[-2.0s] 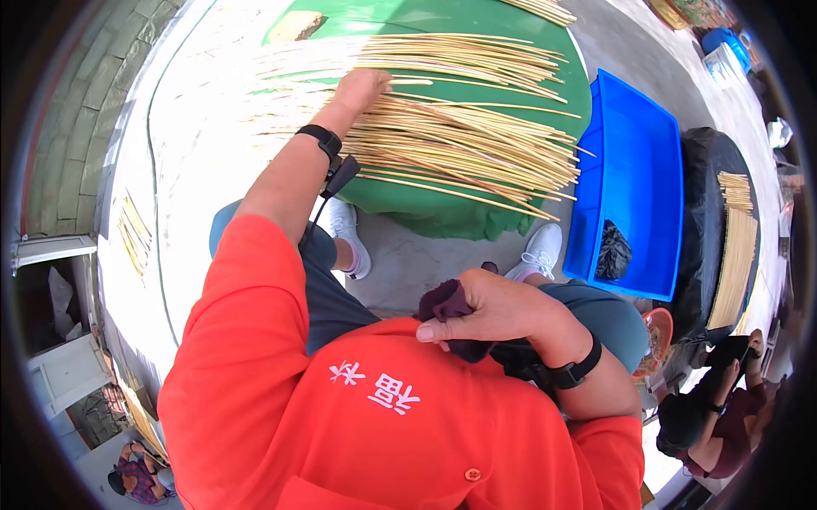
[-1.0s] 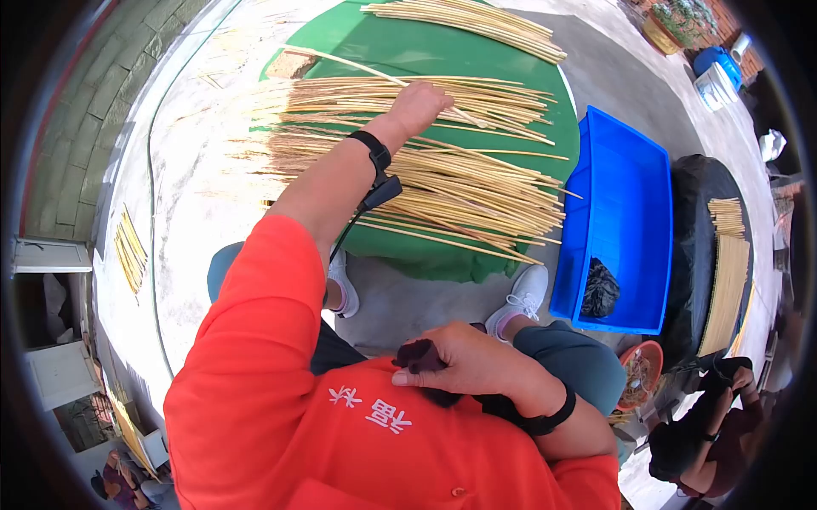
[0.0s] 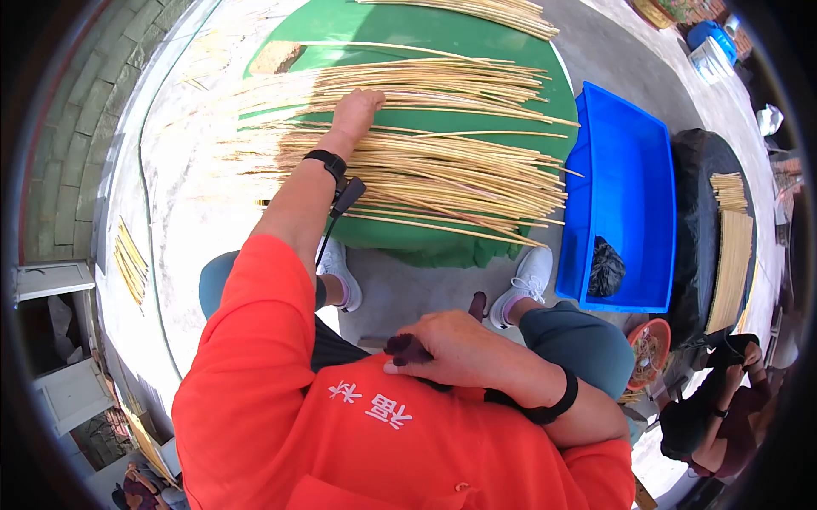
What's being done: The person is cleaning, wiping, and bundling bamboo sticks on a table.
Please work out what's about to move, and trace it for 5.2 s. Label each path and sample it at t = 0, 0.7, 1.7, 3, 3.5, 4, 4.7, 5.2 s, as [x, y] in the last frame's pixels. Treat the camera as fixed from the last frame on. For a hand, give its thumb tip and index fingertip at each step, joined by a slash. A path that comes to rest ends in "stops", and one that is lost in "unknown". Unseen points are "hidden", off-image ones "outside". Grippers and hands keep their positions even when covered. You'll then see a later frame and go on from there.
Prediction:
dark purple cloth: [411, 352] [457, 262] [426, 326] [421, 370] [425, 334] [419, 308] [394, 328] [405, 390]
short pale bamboo stick: [398, 48] [396, 44] [374, 94] [265, 163] [102, 285] [126, 280] [162, 175] [162, 175]
long tasseled bamboo stick: [389, 103] [379, 45] [364, 107] hidden hidden hidden hidden hidden
left hand: [375, 101]/[378, 102] [377, 46]/[381, 42] [391, 100]/[388, 85] [315, 187]/[335, 184] [152, 286]/[151, 276] [136, 286]/[135, 301] [202, 195]/[195, 156] [336, 135]/[337, 116]
right hand: [393, 367]/[398, 346] [426, 296]/[437, 276] [401, 339]/[414, 317] [399, 309]/[399, 314] [411, 271]/[417, 280] [413, 256]/[420, 262] [369, 296]/[377, 280] [395, 357]/[405, 359]

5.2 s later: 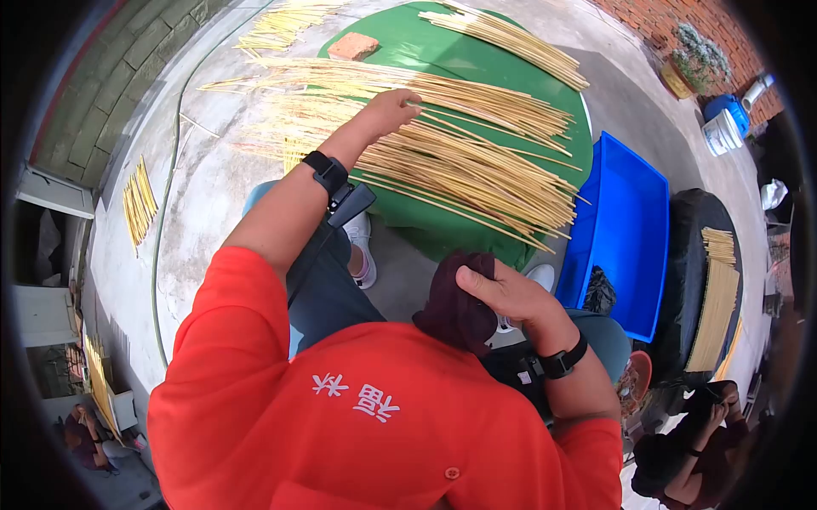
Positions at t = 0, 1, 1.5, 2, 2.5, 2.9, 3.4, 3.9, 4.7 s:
dark purple cloth: [456, 303] [489, 235] [480, 236] [482, 237] [472, 247] [472, 253] [467, 259] [483, 249] [496, 243]
long tasseled bamboo stick: hidden [438, 110] [439, 106] [442, 106] [446, 109] [447, 106] [442, 110] [456, 108] [478, 103]
left hand: [419, 111]/[419, 99] [445, 112]/[453, 106] [449, 104]/[451, 102] [446, 108]/[453, 105] [456, 108]/[461, 107] [460, 105]/[466, 104] [485, 136]/[490, 132] [477, 109]/[476, 108] [499, 108]/[500, 107]
right hand: [463, 257]/[455, 281] [477, 227]/[471, 248] [468, 231]/[463, 246] [467, 231]/[464, 247] [458, 238]/[461, 255] [458, 245]/[459, 258] [452, 257]/[456, 267] [463, 260]/[470, 261] [463, 263]/[474, 261]

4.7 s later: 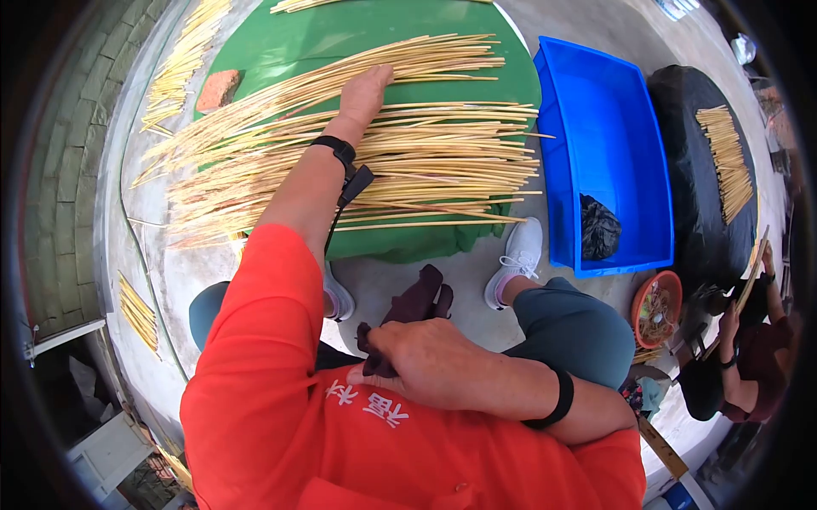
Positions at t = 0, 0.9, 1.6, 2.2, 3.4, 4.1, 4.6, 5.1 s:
dark purple cloth: [403, 319] [380, 350] [377, 351] [373, 356] [494, 215] [428, 235] [466, 227] [532, 201]
long tasseled bamboo stick: hidden hidden [338, 125] [358, 123] [365, 149] [409, 183] [406, 171] [323, 147]
left hand: [385, 79]/[386, 77] [404, 124]/[415, 119] [400, 122]/[407, 119] [395, 115]/[404, 112] [318, 149]/[313, 143] [400, 189]/[392, 171] [313, 168]/[308, 159] [234, 153]/[233, 156]
right hand: [358, 378]/[384, 349] [353, 394]/[384, 365] [353, 394]/[381, 366] [347, 385]/[379, 354] [593, 171]/[559, 160] [494, 175]/[484, 160] [529, 165]/[515, 152] [628, 148]/[607, 134]

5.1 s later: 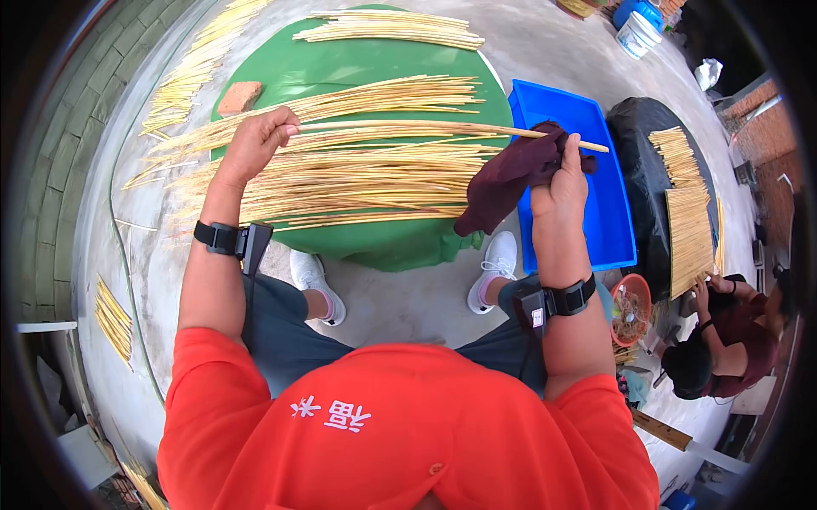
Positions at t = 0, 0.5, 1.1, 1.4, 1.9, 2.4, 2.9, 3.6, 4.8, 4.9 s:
dark purple cloth: [513, 176] [508, 221] [417, 298] [407, 269] [385, 272] [376, 264] [370, 262] [382, 258] [444, 207] [452, 204]
long tasseled bamboo stick: [377, 124] [337, 134] [351, 132] [352, 132] [345, 120] hidden hidden hidden hidden hidden
small bunch of bamboo sticks: hidden hidden hidden hidden hidden [359, 134] [350, 133] [360, 133] [476, 172] [480, 174]
left hand: [295, 124]/[291, 127] [312, 148]/[308, 146] [339, 136]/[340, 130] [342, 136]/[343, 130] [343, 119]/[341, 116] [353, 136]/[348, 133] [345, 139]/[344, 133] [338, 131]/[342, 126] [441, 185]/[431, 191] [447, 188]/[433, 188]
right hand: [574, 132]/[560, 127] [523, 174]/[501, 195] [395, 309]/[389, 308] [382, 274]/[375, 277] [362, 277]/[358, 279] [354, 273]/[359, 276] [351, 271]/[358, 273] [358, 267]/[362, 267] [452, 159]/[451, 161] [454, 160]/[456, 162]

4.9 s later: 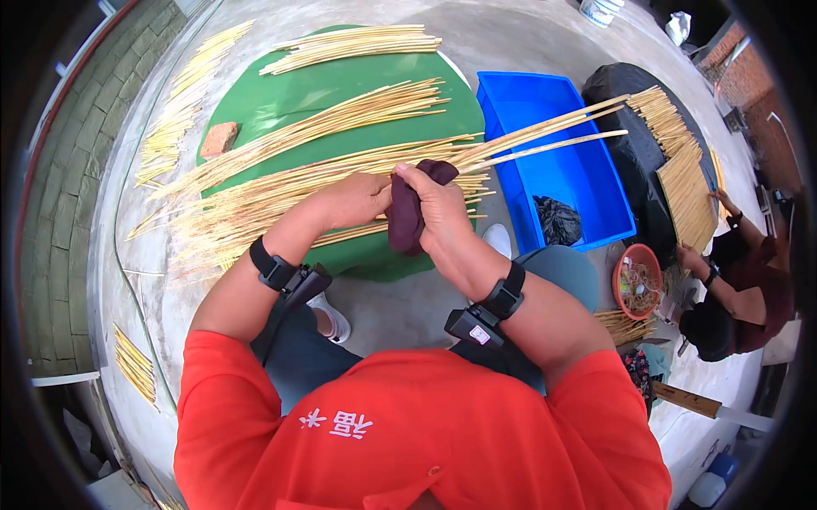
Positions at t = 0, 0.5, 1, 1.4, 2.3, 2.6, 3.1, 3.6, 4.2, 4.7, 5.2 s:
dark purple cloth: [410, 207] [490, 170] [397, 155] [385, 208] [440, 212] [385, 329] [377, 318] [363, 307] [360, 287] [359, 274] [360, 260]
small bunch of bamboo sticks: [434, 172] [388, 156] [371, 167] [404, 201] [328, 161] [330, 171] [326, 172] [319, 170] [334, 164] hidden hidden
left hand: [402, 192]/[393, 195] [303, 196]/[292, 203] [349, 186]/[345, 174] [344, 209]/[336, 201] [315, 174]/[304, 171] [323, 184]/[317, 175] [298, 179]/[303, 171] [287, 178]/[291, 171] [331, 163]/[323, 149] [299, 163]/[308, 156] [299, 160]/[302, 156]
right hand: [402, 164]/[408, 166] [534, 110]/[528, 112] [369, 228]/[330, 186] [414, 205]/[396, 173] [485, 182]/[434, 179] [357, 317]/[372, 331] [353, 325]/[380, 327] [344, 297]/[363, 311] [343, 292]/[368, 304] [343, 291]/[373, 300] [344, 288]/[374, 290]

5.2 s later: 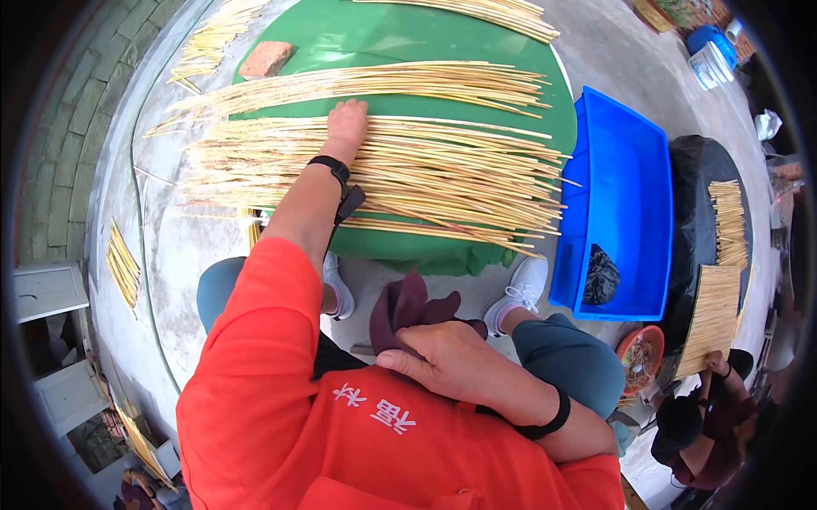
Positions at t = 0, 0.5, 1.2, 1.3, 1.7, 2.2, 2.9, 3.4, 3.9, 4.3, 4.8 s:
dark purple cloth: [408, 319] [409, 308] [415, 302] [414, 302] [412, 301] [409, 314] [437, 277] [482, 273] [648, 259] [443, 391] [410, 398]
pair of long bamboo sticks: [373, 120] [373, 120] [379, 100] [378, 101] [379, 103] [381, 99] [476, 201] [525, 296] [323, 169] [371, 162] [388, 133]
left hand: [355, 113]/[361, 109] [362, 94]/[370, 80] [366, 97]/[369, 91] [367, 101]/[369, 95] [371, 106]/[365, 100] [370, 94]/[366, 87] [432, 153]/[410, 149] [437, 226]/[408, 234] [272, 152]/[261, 163] [352, 156]/[350, 148] [368, 144]/[363, 138]
right hand: [382, 360]/[414, 356] [386, 347]/[423, 347] [388, 343]/[418, 344] [388, 344]/[416, 344] [388, 343]/[416, 343] [388, 328]/[407, 332] [498, 228]/[457, 207] [510, 224]/[513, 202] [715, 241]/[692, 216] [445, 427]/[424, 379] [389, 425]/[399, 403]

